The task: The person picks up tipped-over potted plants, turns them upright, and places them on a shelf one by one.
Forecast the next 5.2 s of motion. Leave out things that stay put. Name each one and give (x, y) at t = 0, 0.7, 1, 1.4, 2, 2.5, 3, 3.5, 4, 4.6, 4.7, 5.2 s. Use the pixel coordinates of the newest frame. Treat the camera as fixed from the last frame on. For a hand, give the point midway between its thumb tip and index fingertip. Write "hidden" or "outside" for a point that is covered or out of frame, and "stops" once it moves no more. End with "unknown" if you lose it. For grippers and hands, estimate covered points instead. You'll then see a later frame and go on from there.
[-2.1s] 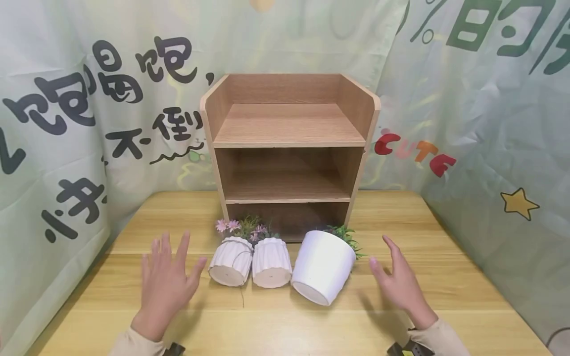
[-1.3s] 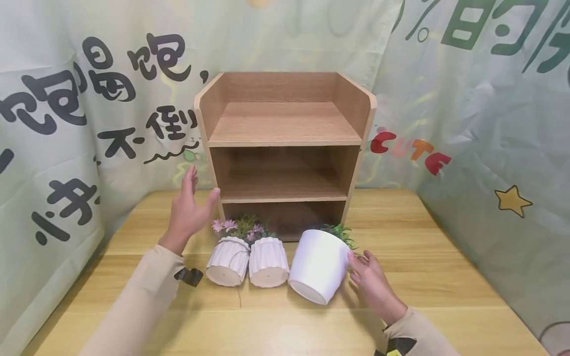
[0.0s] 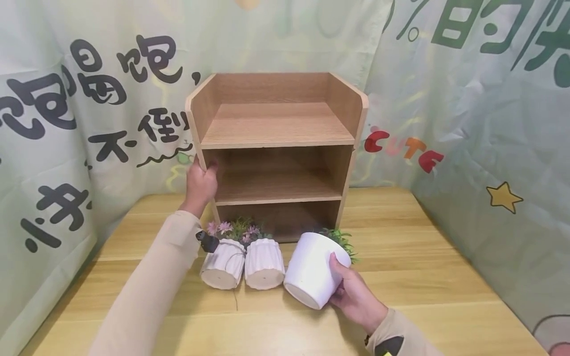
large white pot with red flowers: (317, 268) (318, 266) (321, 262) (325, 256) (326, 245) (328, 239) (330, 232) (332, 223) (335, 212) (336, 199) (336, 196) (336, 184)
right hand: (334, 260) (332, 259) (338, 255) (343, 249) (347, 238) (349, 233) (352, 227) (354, 218) (357, 208) (360, 193) (360, 191) (359, 179)

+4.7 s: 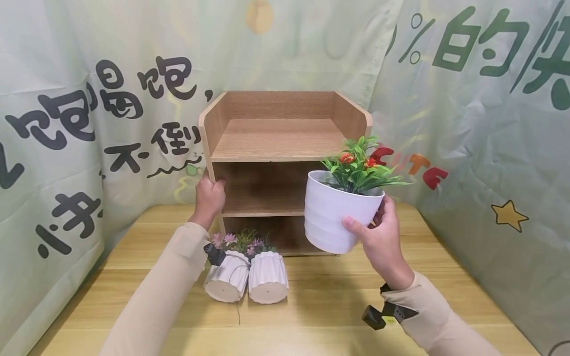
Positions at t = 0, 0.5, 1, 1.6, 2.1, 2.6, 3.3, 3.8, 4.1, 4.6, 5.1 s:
large white pot with red flowers: (341, 208) (342, 196) (342, 186) (344, 167) (343, 150) (342, 140) (342, 130) (341, 124) (340, 121) stops
right hand: (364, 203) (364, 192) (365, 181) (367, 162) (367, 145) (365, 133) (365, 123) (364, 117) (362, 115) (360, 114) (357, 112)

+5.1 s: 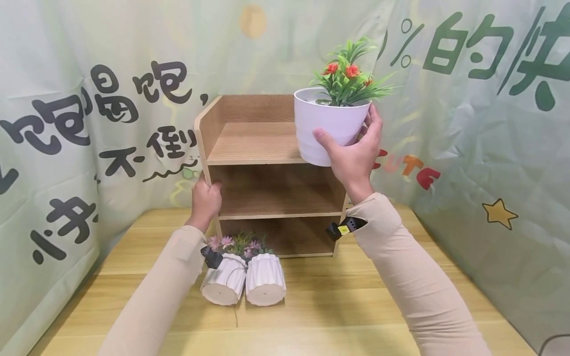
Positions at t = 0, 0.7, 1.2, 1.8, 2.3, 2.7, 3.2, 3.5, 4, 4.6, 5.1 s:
right hand: (349, 114) (342, 114) (338, 114) (336, 112) (326, 113) (323, 115) (320, 115) (318, 116) (318, 116) (319, 118) (322, 121)

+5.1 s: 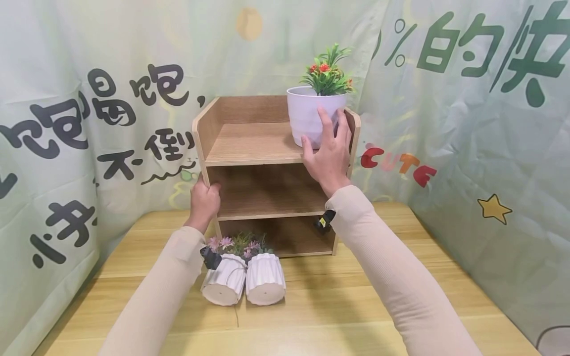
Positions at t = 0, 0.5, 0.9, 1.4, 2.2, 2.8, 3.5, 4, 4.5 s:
right hand: (316, 121) (320, 127) (322, 137) (316, 155) (312, 186) (305, 207) (297, 227) (288, 243) (281, 252)

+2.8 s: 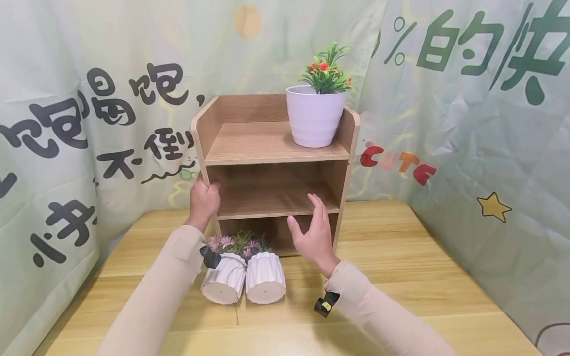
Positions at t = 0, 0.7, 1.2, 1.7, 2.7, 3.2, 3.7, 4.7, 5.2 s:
right hand: (304, 206) (297, 226) (288, 242) (281, 251) (270, 259) (271, 262) (272, 263) (273, 262) (275, 258)

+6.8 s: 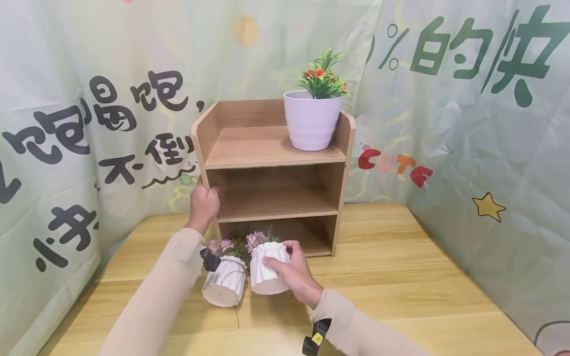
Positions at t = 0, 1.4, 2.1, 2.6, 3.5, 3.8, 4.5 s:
small ribbed white pot with pink flowers: (270, 266) (270, 260) (267, 252) (265, 244) (264, 228) (264, 220) (263, 202)
right hand: (277, 254) (278, 247) (275, 238) (272, 231) (273, 215) (275, 207) (274, 190)

